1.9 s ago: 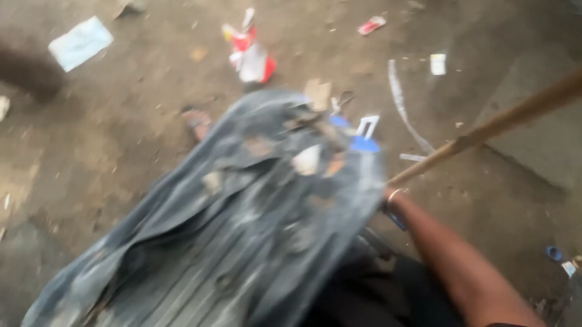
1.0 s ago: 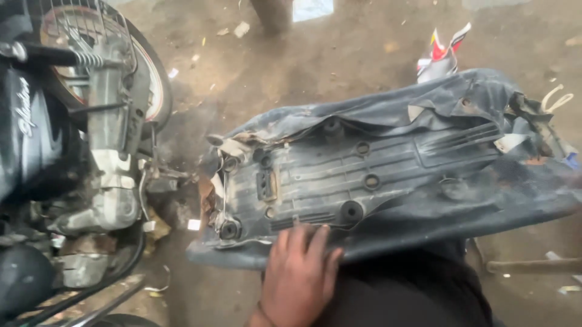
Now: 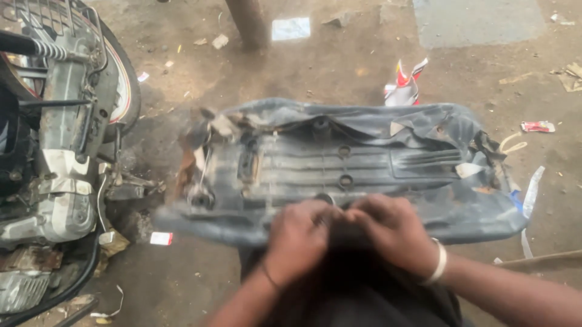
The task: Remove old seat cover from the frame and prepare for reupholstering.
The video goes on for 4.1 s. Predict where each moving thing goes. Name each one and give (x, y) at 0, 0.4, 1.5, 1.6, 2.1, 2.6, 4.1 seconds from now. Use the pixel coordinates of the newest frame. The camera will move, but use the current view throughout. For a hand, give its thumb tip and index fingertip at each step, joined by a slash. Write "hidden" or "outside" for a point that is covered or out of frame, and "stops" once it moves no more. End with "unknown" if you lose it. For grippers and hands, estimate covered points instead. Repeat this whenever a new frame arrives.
motorcycle seat with worn black cover: (341, 171) (344, 158) (305, 150) (301, 146) (302, 145) (314, 132) (339, 145)
blue and black piece of seat cover: (516, 200) (522, 197) (450, 219) (443, 222) hidden hidden (403, 256)
left hand: (330, 218)/(334, 217) (327, 201)/(322, 199) (361, 224)/(359, 217) (352, 215)/(357, 213) (328, 229)/(325, 194) (361, 201)/(361, 204) (354, 281)/(382, 229)
right hand: (351, 223)/(351, 220) (364, 211)/(360, 194) (388, 230)/(378, 217) (385, 225)/(376, 212) (352, 226)/(352, 201) (368, 211)/(376, 203) (390, 269)/(389, 234)

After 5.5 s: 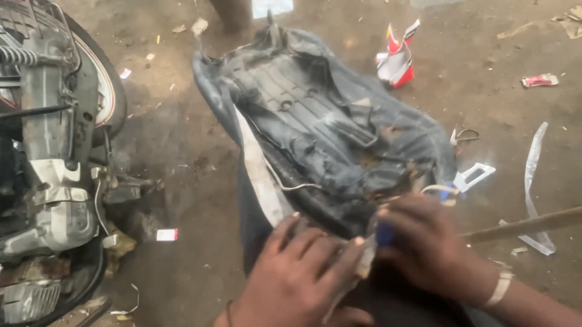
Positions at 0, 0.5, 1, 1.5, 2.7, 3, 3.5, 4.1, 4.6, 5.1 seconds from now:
motorcycle seat with worn black cover: (320, 132) (328, 124) (343, 115) (329, 120) (308, 111) (296, 106) (315, 104) (322, 106) (327, 114) (324, 120)
blue and black piece of seat cover: (386, 233) (382, 219) (337, 172) (339, 185) (290, 147) (294, 160) (300, 179) (310, 183) (311, 178) (306, 184)
left hand: (350, 304)/(356, 246) (370, 225)/(368, 195) (316, 139)/(319, 138) (312, 193)/(325, 171) (272, 144)/(259, 110) (279, 160)/(273, 139) (290, 148)/(281, 134) (291, 152)/(289, 144) (300, 156)/(295, 147) (301, 163)/(291, 138)
right hand: (375, 264)/(378, 234) (386, 234)/(394, 203) (342, 157)/(356, 159) (335, 213)/(335, 190) (302, 179)/(298, 174) (302, 182)/(296, 168) (313, 165)/(307, 147) (315, 171)/(306, 150) (318, 169)/(317, 153) (317, 179)/(313, 163)

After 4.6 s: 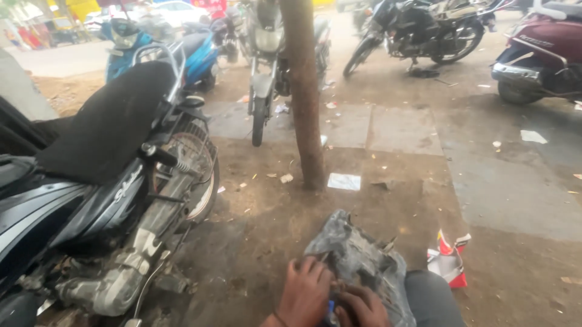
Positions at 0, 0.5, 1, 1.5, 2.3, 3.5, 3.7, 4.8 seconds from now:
motorcycle seat with worn black cover: (356, 262) (354, 264) (355, 264) (367, 257) (363, 261) (345, 250) (335, 240) (336, 253)
blue and black piece of seat cover: (331, 311) (327, 311) (328, 306) (349, 283) hidden (349, 307) (342, 319) (426, 285)
left hand: (328, 286)/(326, 277) (329, 289)/(327, 267) (328, 284)/(325, 281) (317, 254)/(325, 264) (284, 298)/(288, 301) (342, 290)/(346, 291) (332, 310)/(333, 306) (327, 283)/(323, 272)
right hand: (338, 306)/(342, 291) (337, 313)/(337, 296) (335, 317)/(342, 297) (355, 312)/(366, 282) (363, 305)/(365, 301) (361, 299)/(365, 302) (349, 307)/(352, 308) outside

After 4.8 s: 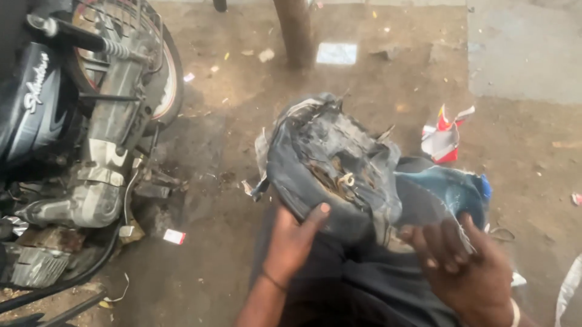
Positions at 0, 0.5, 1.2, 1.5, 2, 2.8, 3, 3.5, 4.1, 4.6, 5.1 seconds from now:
motorcycle seat with worn black cover: (332, 168) (321, 164) (298, 137) (296, 133) (293, 131) (282, 142) (281, 140) (300, 135) (286, 134) (301, 138) (309, 133)
blue and black piece of seat cover: (443, 198) (530, 184) hidden hidden hidden hidden hidden hidden hidden hidden hidden
left hand: (321, 205)/(316, 190) (285, 203)/(282, 187) (262, 160)/(226, 136) (252, 143)/(215, 125) (237, 143)/(211, 124) (257, 170)/(240, 145) (270, 178)/(233, 161) (290, 188)/(251, 161) (274, 188)/(239, 170) (282, 176)/(249, 153) (279, 168)/(245, 143)
right hand: (485, 261)/(473, 269) (532, 190)/(553, 176) (295, 161)/(321, 163) (289, 165)/(305, 167) (379, 235)/(384, 226) (310, 176)/(305, 167) (310, 182)/(311, 169) (322, 186)/(324, 185) (301, 193)/(304, 195) (332, 192)/(328, 195) (403, 230)/(393, 246)

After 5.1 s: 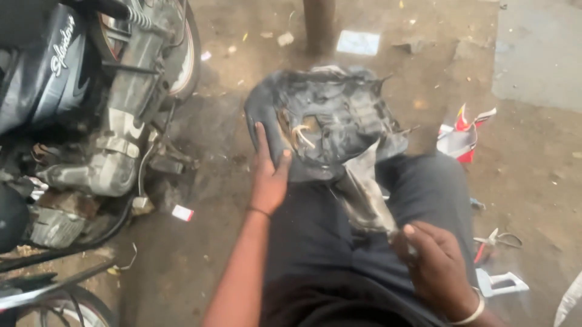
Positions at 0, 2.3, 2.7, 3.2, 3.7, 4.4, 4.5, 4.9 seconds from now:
motorcycle seat with worn black cover: (326, 125) hidden (367, 180) (342, 174) (340, 184) (337, 167) (333, 153) (349, 198)

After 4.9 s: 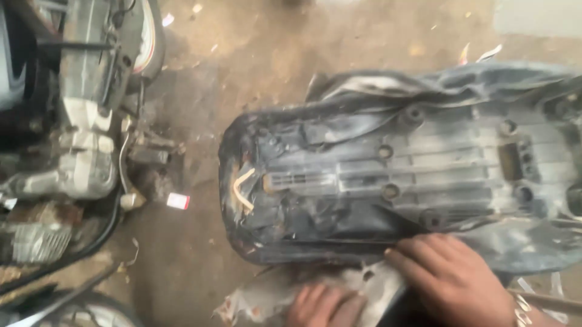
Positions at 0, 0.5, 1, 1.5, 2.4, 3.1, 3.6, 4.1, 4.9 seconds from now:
motorcycle seat with worn black cover: (414, 171) (408, 134) (429, 145) (417, 143) (416, 146) (428, 148) (458, 149) (426, 147) (416, 142)
left hand: (358, 307)/(359, 286) (339, 240)/(338, 214) (419, 274)/(404, 216) (435, 248)/(433, 226) (460, 264)/(449, 225) (460, 229)/(456, 226) (467, 245)/(453, 241) (479, 263)/(483, 234) (493, 292)/(480, 273)
right hand: (411, 279)/(387, 247) (376, 236)/(363, 224) (439, 238)/(430, 202) (453, 243)/(453, 224) (480, 252)/(470, 226) (472, 231)/(478, 228) (485, 242)/(495, 234) (496, 271)/(490, 238) (521, 296)/(538, 284)

